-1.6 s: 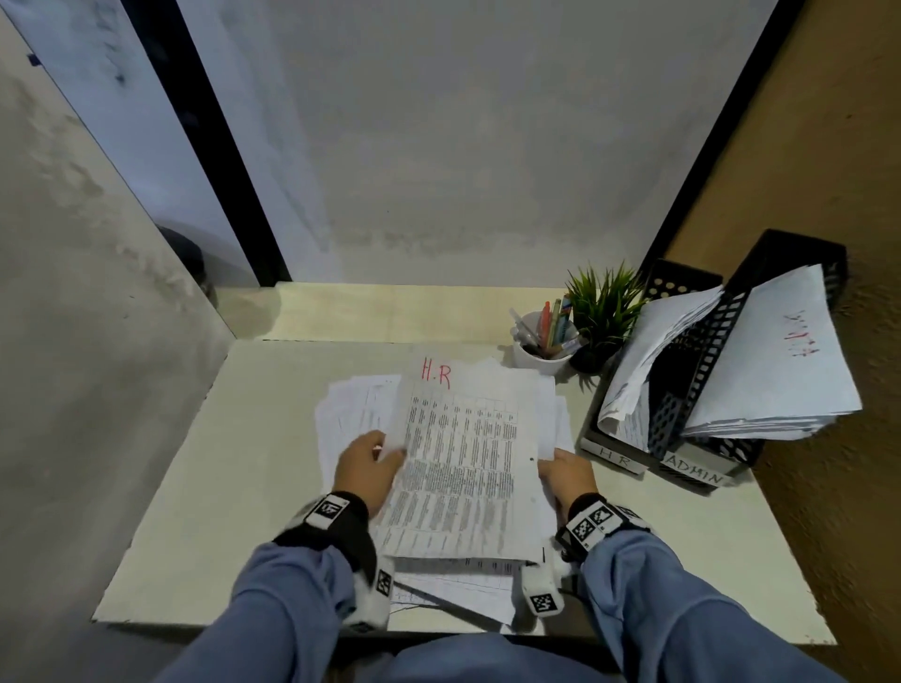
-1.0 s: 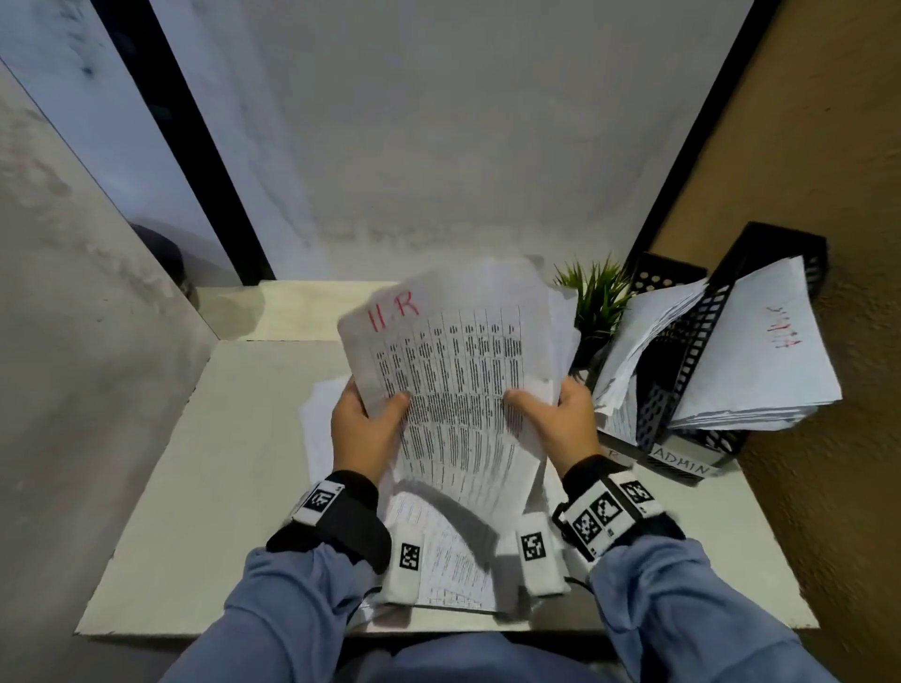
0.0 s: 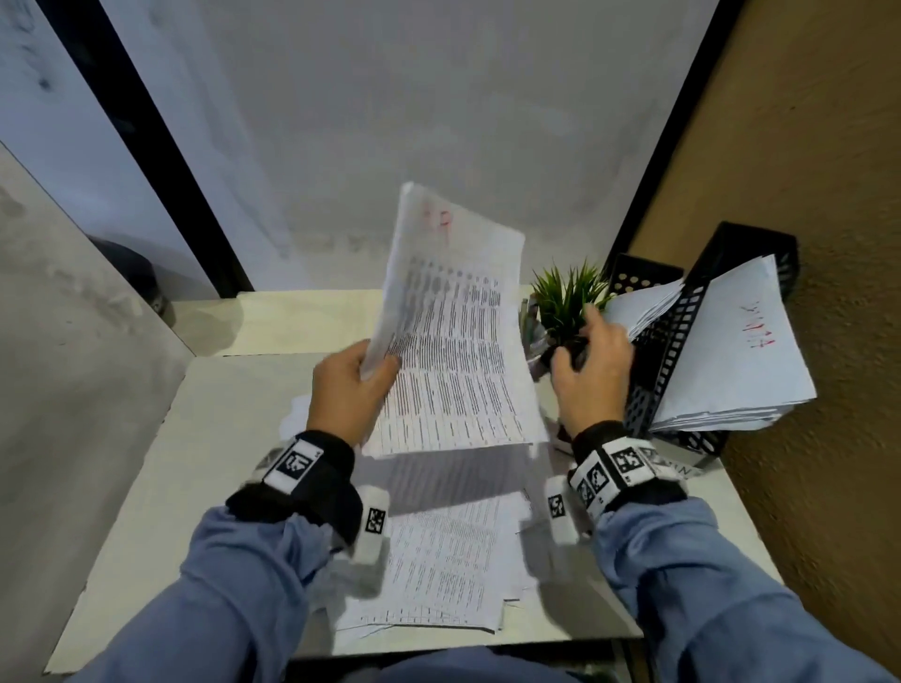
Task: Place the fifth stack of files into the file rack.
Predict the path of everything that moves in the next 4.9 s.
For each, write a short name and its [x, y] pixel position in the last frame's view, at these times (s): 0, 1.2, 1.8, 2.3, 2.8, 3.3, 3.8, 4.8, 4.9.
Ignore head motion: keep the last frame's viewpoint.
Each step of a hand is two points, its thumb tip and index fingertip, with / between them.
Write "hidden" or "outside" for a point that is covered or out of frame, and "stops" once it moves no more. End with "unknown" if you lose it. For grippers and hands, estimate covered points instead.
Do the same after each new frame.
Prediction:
paper stack marked H.R in red: [453, 331] [639, 295] hidden hidden hidden hidden hidden hidden hidden
paper stack marked ADMIN: [443, 532] [443, 532] [443, 532] [443, 532] [431, 498] [432, 512] [422, 494] [458, 416] [459, 420]
left hand: [397, 356]/[392, 369] [609, 317]/[603, 316] [536, 322]/[539, 327] [383, 474]/[359, 466] [376, 487]/[377, 490] [370, 471]/[365, 464] [346, 475]/[353, 469] [400, 425]/[389, 426] [407, 441]/[399, 426]
right hand: [563, 344]/[588, 305] [621, 342]/[624, 331] [594, 360]/[599, 359] [507, 480]/[522, 490] [523, 505]/[512, 491] [492, 488]/[516, 480] [520, 481]/[509, 467] [517, 413]/[515, 399] [507, 438]/[504, 429]

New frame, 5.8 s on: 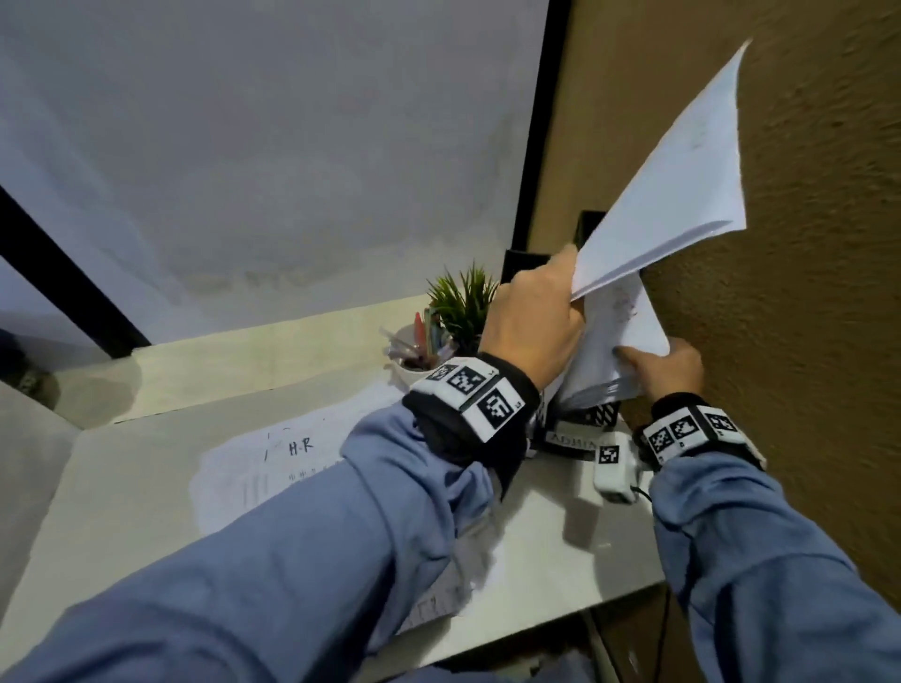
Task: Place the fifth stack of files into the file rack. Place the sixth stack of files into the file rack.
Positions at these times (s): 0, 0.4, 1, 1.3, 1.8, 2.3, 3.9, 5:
paper stack marked ADMIN: [659, 211] [646, 279] [597, 308] [599, 315] [617, 325] stops
paper stack marked H.R in black: [317, 465] [317, 465] [317, 465] [317, 465] [317, 465] [310, 542] [289, 561] [199, 485]
left hand: [554, 294]/[576, 248] [584, 329]/[593, 298] [575, 372]/[577, 350] [562, 396]/[571, 370] [328, 505]/[320, 493] [326, 533]/[285, 534] [320, 513]/[296, 504] [280, 436]/[277, 427]
right hand: [615, 348]/[650, 346] [625, 339]/[629, 321] [620, 348]/[622, 297] [626, 328]/[652, 278] [456, 467]/[446, 438] [420, 516]/[424, 493] [450, 487]/[444, 476] [392, 413]/[390, 390]

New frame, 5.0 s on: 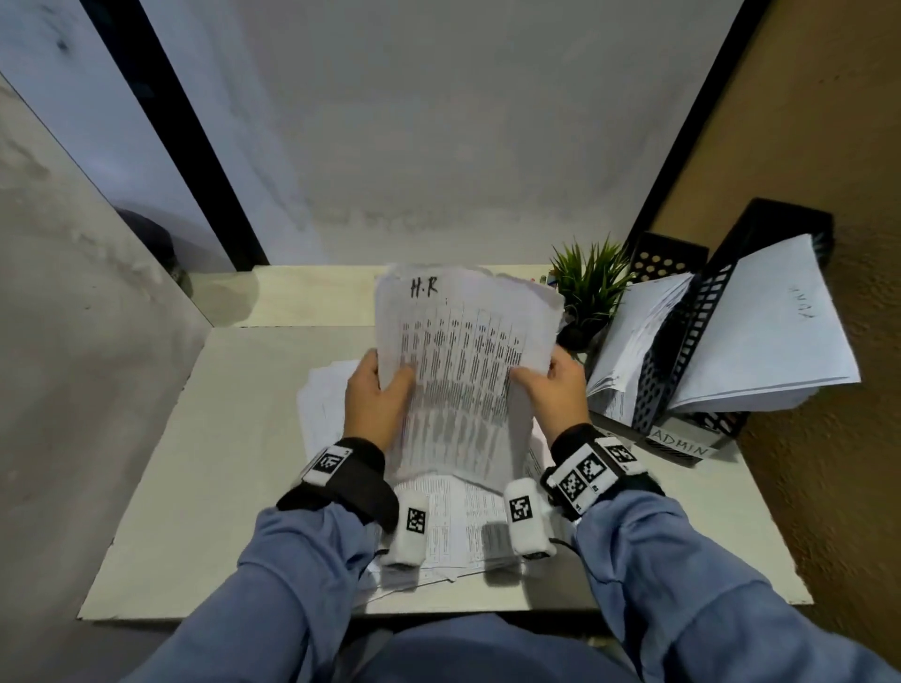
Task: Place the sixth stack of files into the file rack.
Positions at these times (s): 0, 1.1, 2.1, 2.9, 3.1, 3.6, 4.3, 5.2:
paper stack marked H.R in black: [462, 377] [634, 233] [701, 291] hidden hidden hidden hidden hidden
paper stack marked ADMIN: [453, 518] [453, 518] [453, 518] [453, 518] [453, 518] [419, 464] [421, 427] [444, 436]
left hand: [406, 367]/[405, 358] [533, 230]/[534, 249] [605, 329]/[601, 336] [391, 444]/[370, 437] [388, 468]/[344, 451] [385, 482]/[320, 466] [303, 453]/[310, 446] [389, 463]/[388, 458]
right hand: [513, 369]/[514, 347] [626, 362]/[628, 362] [634, 360]/[638, 345] [516, 449]/[523, 445] [516, 459]/[517, 453] [505, 476]/[508, 464] [547, 455]/[550, 454] [493, 434]/[499, 428]

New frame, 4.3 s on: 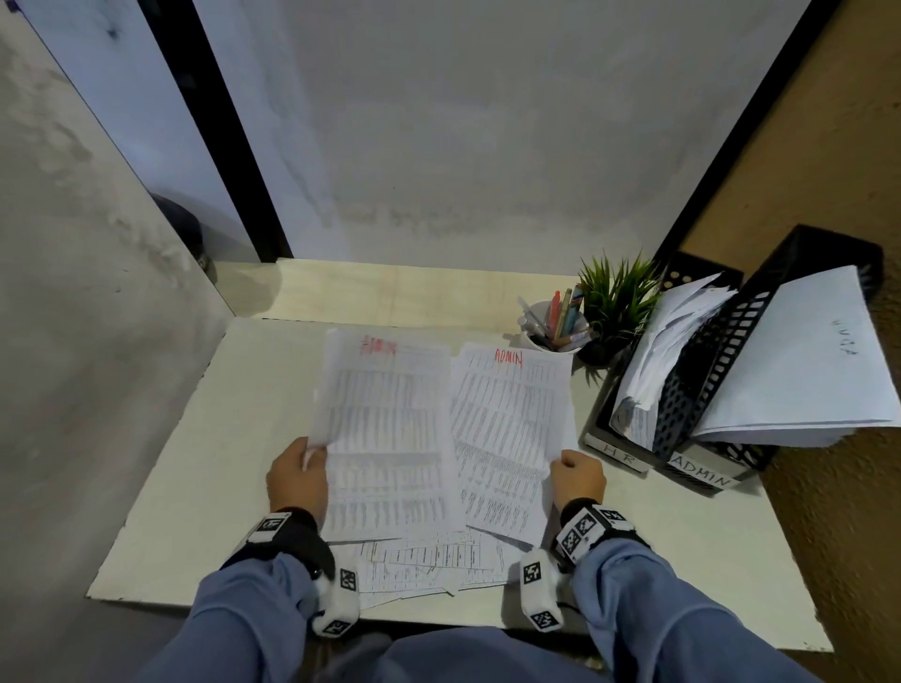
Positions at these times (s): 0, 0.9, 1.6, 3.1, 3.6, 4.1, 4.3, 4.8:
paper stack marked ADMIN: [443, 439] [470, 450] [475, 477] [474, 376] [475, 388] [693, 270] [803, 244] [864, 321]
left hand: [316, 450]/[324, 444] [401, 468]/[401, 462] [405, 453]/[384, 458] [440, 386]/[413, 364] [439, 394]/[440, 406] [655, 289]/[642, 321] [764, 284]/[785, 271] [777, 366]/[800, 323]
right hand: [562, 472]/[566, 472] [509, 447]/[515, 441] [532, 483]/[530, 478] [517, 387]/[522, 367] [538, 407]/[529, 406] [828, 362]/[885, 343] [819, 395]/[855, 407] [855, 390]/[837, 391]

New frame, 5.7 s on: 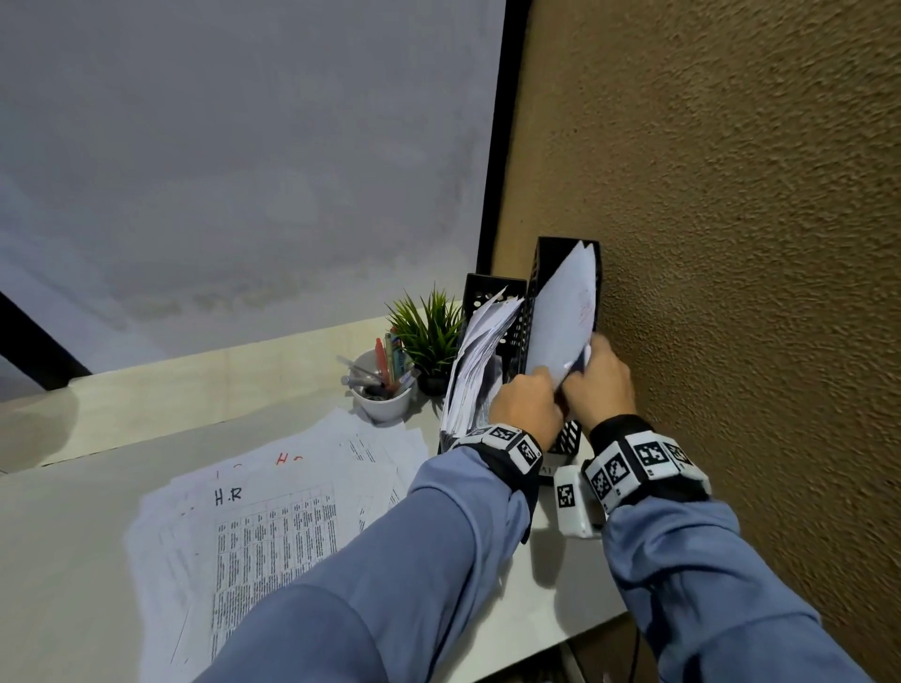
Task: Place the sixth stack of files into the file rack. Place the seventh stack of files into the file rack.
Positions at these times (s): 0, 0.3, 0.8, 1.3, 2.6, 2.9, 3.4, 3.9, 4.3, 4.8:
paper stack marked ADMIN: [563, 317] [571, 314] [564, 313] [593, 336] stops
paper stack marked H.R in black: [275, 549] [275, 549] [275, 549] [275, 549] [315, 579] [334, 613] [340, 584] [321, 591] [329, 596] [316, 586]
left hand: [546, 393]/[541, 384] [557, 380]/[549, 372] [549, 376]/[549, 367] [417, 474]/[425, 471] [243, 627]/[256, 615] [235, 581]/[236, 566] [265, 583]/[269, 591] [237, 613]/[251, 604] [239, 581]/[219, 602] [210, 575]/[230, 561]
right hand: [574, 369]/[582, 335] [593, 369]/[608, 309] [569, 356]/[592, 303] [539, 358]/[514, 337] [354, 558]/[381, 526] [387, 553]/[378, 542] [394, 547]/[397, 534] [386, 549]/[375, 537] [390, 542]/[389, 537] [394, 554]/[384, 543]

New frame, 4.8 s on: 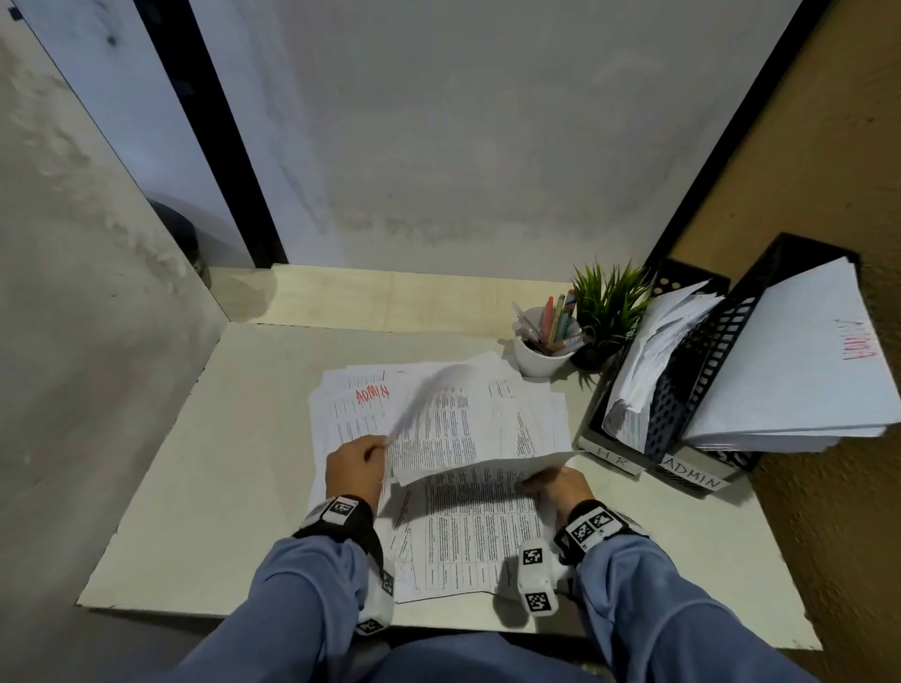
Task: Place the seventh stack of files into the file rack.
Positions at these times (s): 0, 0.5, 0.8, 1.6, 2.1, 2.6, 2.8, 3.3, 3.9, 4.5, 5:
paper stack marked H.R in black: [467, 493] [468, 476] [480, 413] [487, 409] [531, 279] [673, 309] [708, 308] [678, 333] hidden hidden hidden
paper sheets marked ADMIN: hidden hidden [509, 511] [509, 511] [509, 511] [509, 511] [509, 511] [509, 511] [509, 511] [460, 484] [455, 514]
left hand: [378, 450]/[393, 445] [394, 442]/[403, 437] [434, 397]/[428, 384] [440, 410]/[436, 406] [473, 295]/[464, 320] [630, 271]/[630, 277] [663, 294]/[658, 295] [646, 344]/[639, 339] [413, 456]/[393, 442] [389, 493]/[403, 490] [364, 457]/[328, 452]
right hand: [533, 495]/[530, 481] [525, 478]/[524, 463] [521, 413]/[517, 399] [516, 420]/[534, 415] [624, 334]/[681, 353] [704, 353]/[698, 352] [715, 334]/[704, 334] [664, 378]/[667, 355] [519, 462]/[516, 457] [498, 488]/[510, 476] [521, 496]/[513, 488]

